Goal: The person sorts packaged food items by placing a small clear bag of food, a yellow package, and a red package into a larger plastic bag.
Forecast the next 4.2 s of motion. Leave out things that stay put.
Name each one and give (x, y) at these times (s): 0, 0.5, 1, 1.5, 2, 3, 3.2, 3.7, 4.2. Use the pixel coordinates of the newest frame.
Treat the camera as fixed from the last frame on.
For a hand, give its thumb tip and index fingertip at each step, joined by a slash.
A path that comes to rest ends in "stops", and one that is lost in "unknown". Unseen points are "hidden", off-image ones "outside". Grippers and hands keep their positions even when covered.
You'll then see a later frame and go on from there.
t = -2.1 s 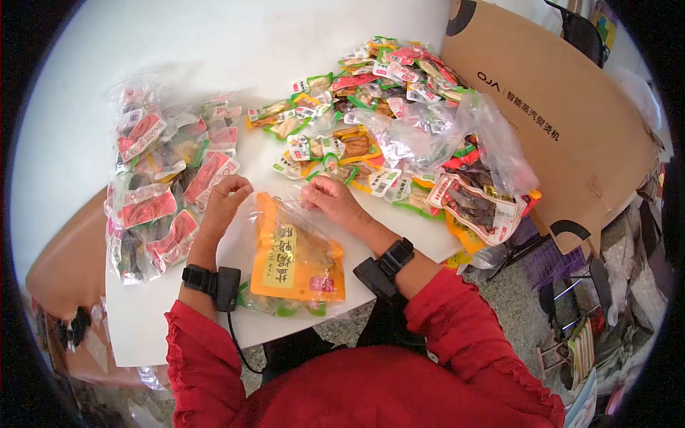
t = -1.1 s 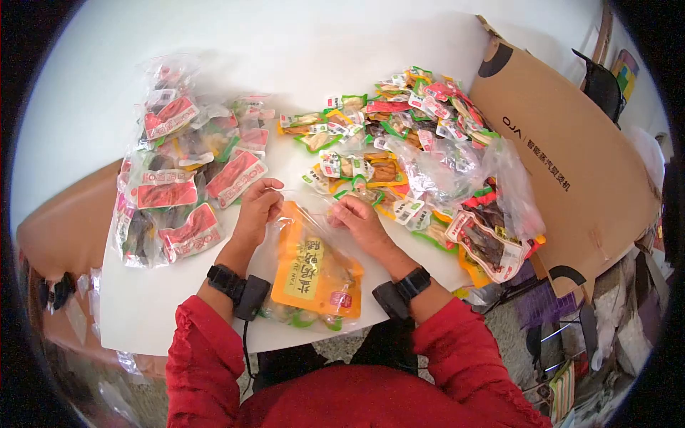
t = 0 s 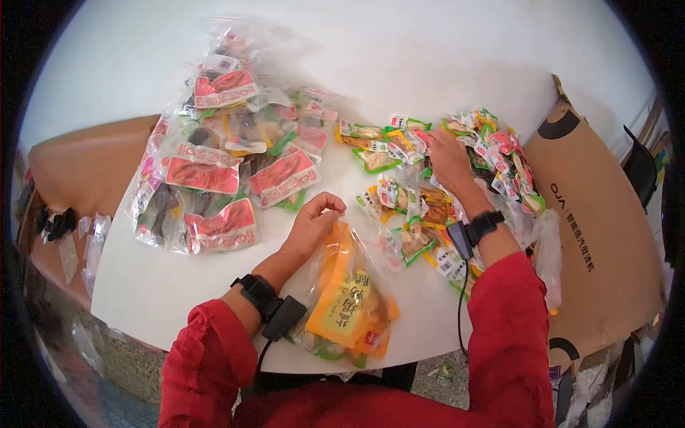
clear plastic bag containing yellow package and snacks: (349, 297) (352, 314) (350, 309) stops
red and white snack packet: (427, 140) (379, 229) (365, 218) (371, 207) (368, 198) (384, 206) stops
left hand: (338, 210)/(341, 209) (363, 225)/(366, 226) (355, 216)/(359, 215) (345, 211)/(350, 217) (350, 215)/(357, 221) (352, 214)/(356, 230) stops
right hand: (433, 154)/(433, 139) (406, 195)/(392, 186) (372, 228)/(366, 215) (404, 207)/(391, 199) (397, 210)/(385, 205) (402, 209)/(396, 211) stops

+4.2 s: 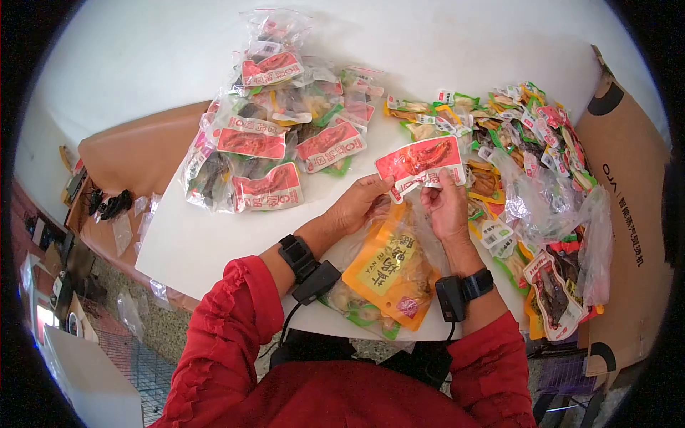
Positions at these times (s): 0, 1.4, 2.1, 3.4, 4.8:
red and white snack packet: (421, 165) (420, 166) (420, 164) (413, 176) (404, 175)
left hand: (390, 175)/(395, 194) (394, 181)/(397, 185) (396, 193)/(403, 193) (389, 172)/(398, 183) (386, 167)/(400, 177)
right hand: (445, 170)/(436, 175) (422, 178)/(420, 173) (432, 171)/(427, 165) (424, 182)/(419, 167) (429, 174)/(425, 185)

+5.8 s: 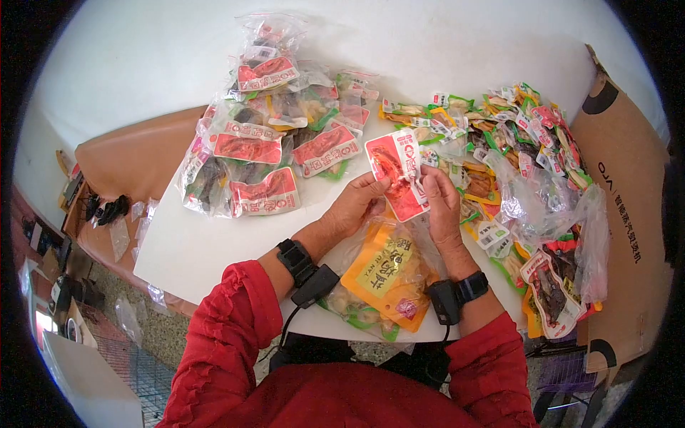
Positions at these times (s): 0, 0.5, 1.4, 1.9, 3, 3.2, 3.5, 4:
red and white snack packet: (398, 174) (393, 173) (437, 159) (404, 185) (422, 180) (424, 181) (452, 163) (439, 189)
left hand: (386, 177)/(395, 183) (382, 174)/(392, 177) (392, 186)/(401, 180) (366, 156)/(400, 175) (389, 187)/(394, 183) (392, 187)/(396, 186) (391, 203)/(390, 200) (422, 192)/(421, 189)
right hand: (429, 176)/(419, 170) (422, 183)/(413, 174) (447, 171)/(435, 162) (435, 173)/(422, 166) (460, 166)/(454, 161) (465, 166)/(459, 162) (490, 162)/(482, 158) (466, 154)/(451, 134)

